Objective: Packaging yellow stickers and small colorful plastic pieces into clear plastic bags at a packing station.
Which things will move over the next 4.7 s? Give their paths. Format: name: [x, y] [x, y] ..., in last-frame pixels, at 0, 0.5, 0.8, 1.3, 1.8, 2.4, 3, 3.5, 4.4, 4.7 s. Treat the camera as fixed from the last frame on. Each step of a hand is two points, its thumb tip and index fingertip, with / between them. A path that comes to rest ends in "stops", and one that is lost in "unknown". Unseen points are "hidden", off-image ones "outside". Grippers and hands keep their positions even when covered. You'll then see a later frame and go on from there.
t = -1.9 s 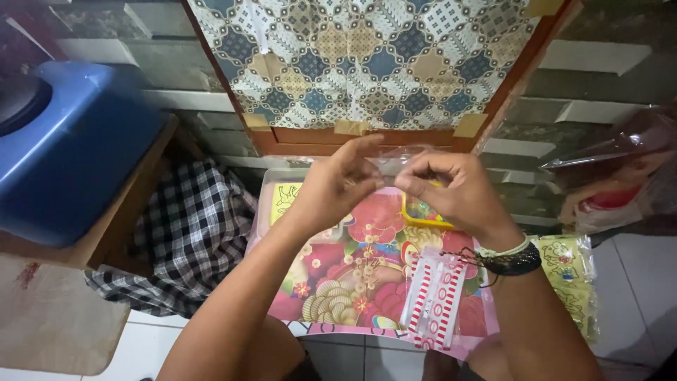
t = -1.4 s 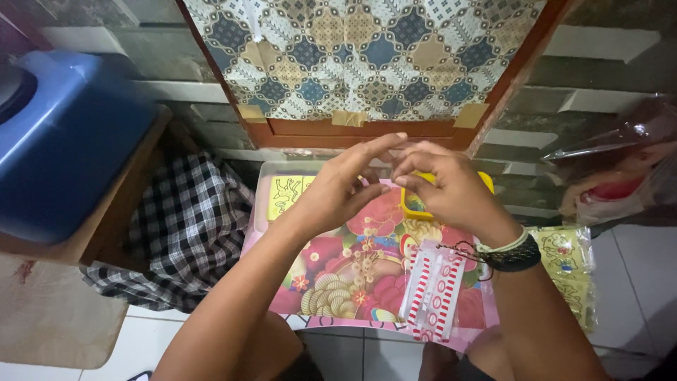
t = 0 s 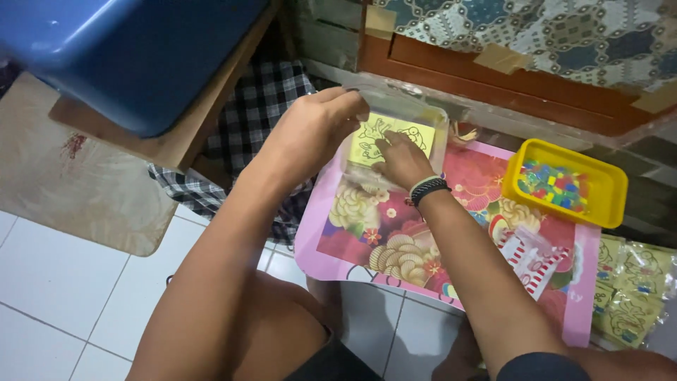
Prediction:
clear plastic bag: [386, 108] [390, 107] [405, 107] [479, 149] [512, 177] [515, 186] [535, 197] [551, 196] [535, 178] [563, 146]
yellow deer sticker: [370, 139] [371, 140] [432, 122] [668, 116] [634, 165] [588, 183] [572, 204] [589, 205] [551, 194] [576, 154]
left hand: [357, 121]/[360, 117] [367, 119]/[368, 115] [379, 127]/[378, 119] [453, 157]/[466, 144] [496, 183]/[506, 173] [505, 185]/[568, 124] [523, 201]/[551, 160] [523, 216]/[524, 188] [491, 204]/[492, 161] [512, 156]/[510, 138]
right hand: [374, 169]/[378, 143] [383, 154]/[380, 148] [449, 130]/[450, 124] [672, 149]/outside [637, 166]/[652, 155] [591, 184]/[600, 174] [580, 187]/[567, 171] [587, 189]/[594, 183] [582, 180]/[585, 179] [602, 168]/[605, 171]

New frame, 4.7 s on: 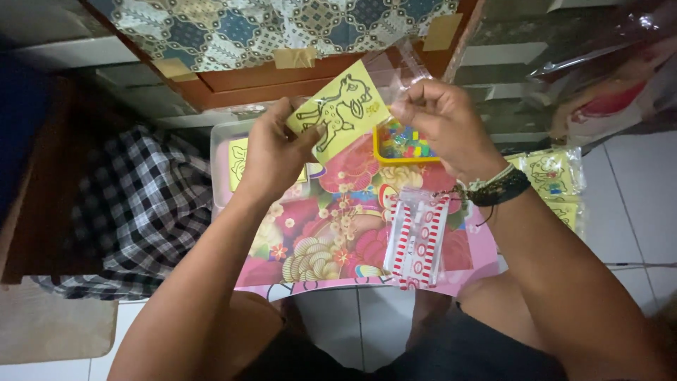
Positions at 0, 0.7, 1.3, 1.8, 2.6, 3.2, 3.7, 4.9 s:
clear plastic bag: [354, 103] [337, 90] [330, 94] [347, 115] [366, 135] [356, 129] [345, 126] [261, 75]
yellow deer sticker: [338, 111] [317, 103] [311, 105] [334, 121] [360, 136] [349, 130] [338, 126] [240, 84]
bunch of small colorful plastic pieces: hidden hidden [458, 77] [438, 80] [386, 135] [359, 135] [352, 132] [243, 109]
left hand: [321, 128]/[314, 112] [291, 124]/[283, 109] [287, 125]/[281, 108] [307, 137]/[305, 119] [336, 151]/[334, 128] [345, 135]/[340, 122] [332, 130]/[326, 124] [231, 98]/[223, 78]
right hand: [391, 109]/[396, 110] [427, 151]/[434, 138] [455, 82]/[451, 70] [440, 83]/[440, 68] [410, 128]/[412, 116] [372, 135]/[379, 129] [381, 129]/[366, 136] [363, 111]/[364, 106]

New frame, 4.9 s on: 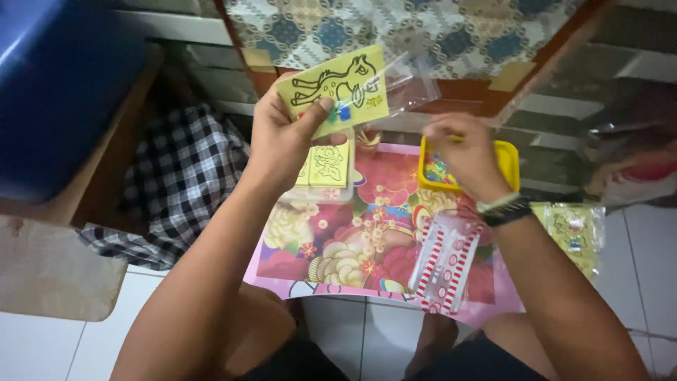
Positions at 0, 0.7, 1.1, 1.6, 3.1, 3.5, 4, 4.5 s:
clear plastic bag: [354, 87] [305, 91] [320, 86] [363, 82] [359, 78] [373, 99] [418, 135] [418, 130]
yellow deer sticker: [334, 91] [286, 96] [300, 90] [343, 87] [337, 83] [351, 101] [395, 134] [394, 132]
bunch of small colorful plastic pieces: [330, 113] [283, 118] [297, 112] [339, 108] [331, 107] [348, 121] [390, 152] [390, 152]
small wooden stick: hidden hidden hidden hidden [375, 128] [490, 88] [469, 131] [464, 131]
left hand: [324, 102]/[320, 83] [280, 106]/[275, 84] [293, 100]/[286, 81] [335, 96]/[329, 76] [326, 93]/[322, 74] [342, 110]/[341, 95] [388, 137]/[385, 123] [386, 135]/[378, 126]
right hand: [423, 135]/[426, 131] [377, 133]/[376, 140] [379, 128]/[376, 125] [378, 129]/[378, 126] [379, 127]/[382, 124] [519, 101]/[530, 91] [476, 146]/[484, 135] [500, 134]/[502, 125]

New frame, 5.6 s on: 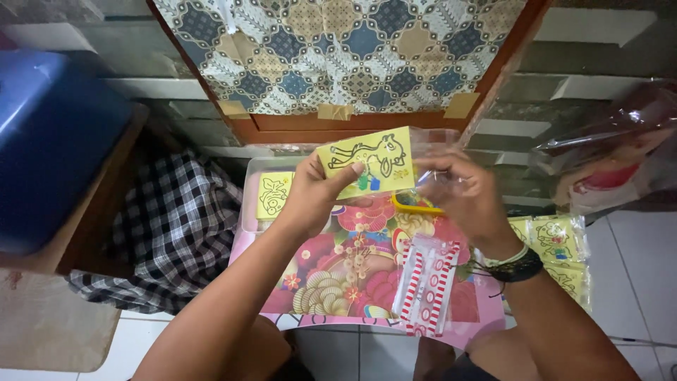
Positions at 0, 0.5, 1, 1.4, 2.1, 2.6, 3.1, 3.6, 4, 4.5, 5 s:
clear plastic bag: [383, 162] [389, 144] [386, 180] [381, 188] [379, 189] [378, 198] [378, 200] [385, 194] [392, 187] [380, 182] [376, 198]
yellow deer sticker: [366, 163] [366, 151] [382, 191] [376, 202] [376, 203] [374, 213] [377, 211] [380, 207] [387, 204] [378, 195] [376, 199]
bunch of small colorful plastic pieces: [366, 183] [367, 175] [392, 206] [386, 220] [387, 219] [385, 228] [389, 223] [390, 219] [397, 217] [387, 207] [390, 207]
left hand: [359, 165]/[353, 157] [352, 162]/[344, 151] [382, 177]/[376, 170] [373, 173]/[377, 171] [364, 168]/[369, 171] [383, 188]/[378, 183] [375, 179]/[374, 175] [371, 166]/[376, 161] [386, 194]/[398, 166] [368, 183]/[375, 163] [365, 196]/[370, 180]
right hand: [408, 190]/[414, 163] [425, 169]/[439, 150] [406, 184]/[412, 188] [410, 182]/[407, 191] [412, 185]/[401, 185] [406, 188]/[401, 190] [406, 190]/[405, 188] [412, 183]/[411, 185] [425, 173]/[420, 178] [405, 190]/[414, 155] [406, 192]/[403, 183]

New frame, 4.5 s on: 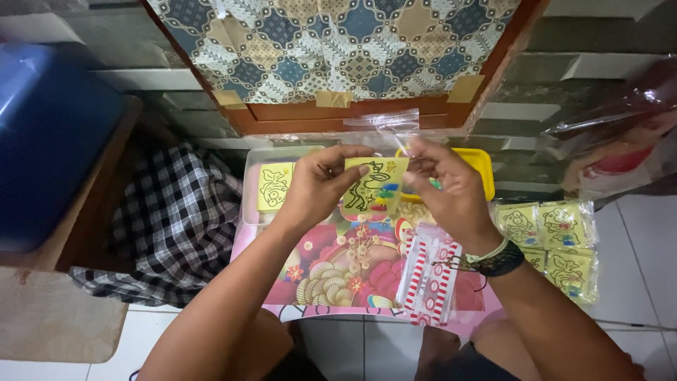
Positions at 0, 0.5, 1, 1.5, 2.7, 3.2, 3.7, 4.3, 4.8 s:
clear plastic bag: [376, 171] [372, 188] [377, 191] [385, 187] [589, 263] [566, 266] stops
yellow deer sticker: [373, 185] [372, 189] [377, 191] [385, 187] [589, 263] [566, 266] stops
bunch of small colorful plastic pieces: [385, 197] [388, 196] [391, 201] [396, 197] [578, 274] hidden hidden hidden hidden
left hand: [365, 172]/[371, 150] [362, 185]/[367, 168] [362, 177]/[355, 178] [360, 173]/[357, 158] unknown
right hand: [403, 179]/[412, 142] [405, 181]/[402, 172] [403, 171]/[405, 164] [398, 179]/[405, 175] [595, 261]/[598, 260] [577, 234]/[594, 227] [545, 227]/[549, 232] [423, 225]/[429, 211] [433, 221]/[429, 217]

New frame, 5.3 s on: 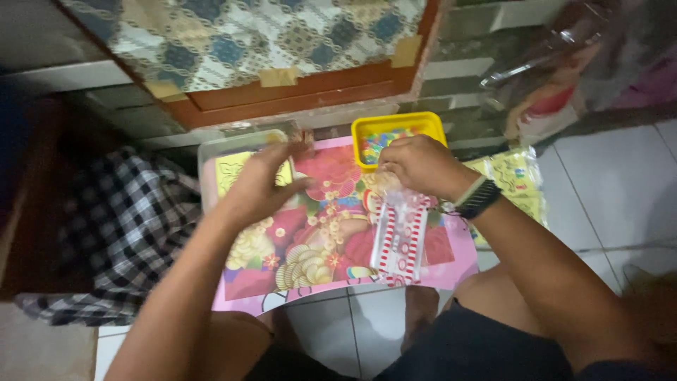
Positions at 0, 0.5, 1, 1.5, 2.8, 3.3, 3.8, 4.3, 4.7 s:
clear plastic bag: [400, 196] [323, 145] [303, 145] [294, 123] [309, 142] [269, 144] [195, 147] [198, 150] [201, 149]
left hand: [310, 186]/[308, 153] [327, 157]/[329, 134] [315, 157]/[312, 142] [268, 115]/[275, 108] [317, 166]/[310, 118] [252, 174]/[250, 168] [174, 182]/[174, 182] [173, 176]/[173, 177] [175, 174]/[175, 174]
right hand: [385, 166]/[383, 168] [320, 128]/[325, 129] [312, 124]/[314, 125] [325, 118]/[314, 130] [324, 150]/[322, 148] [292, 151]/[289, 148] [276, 190]/[262, 164] [279, 187]/[272, 171] [271, 172]/[272, 175]

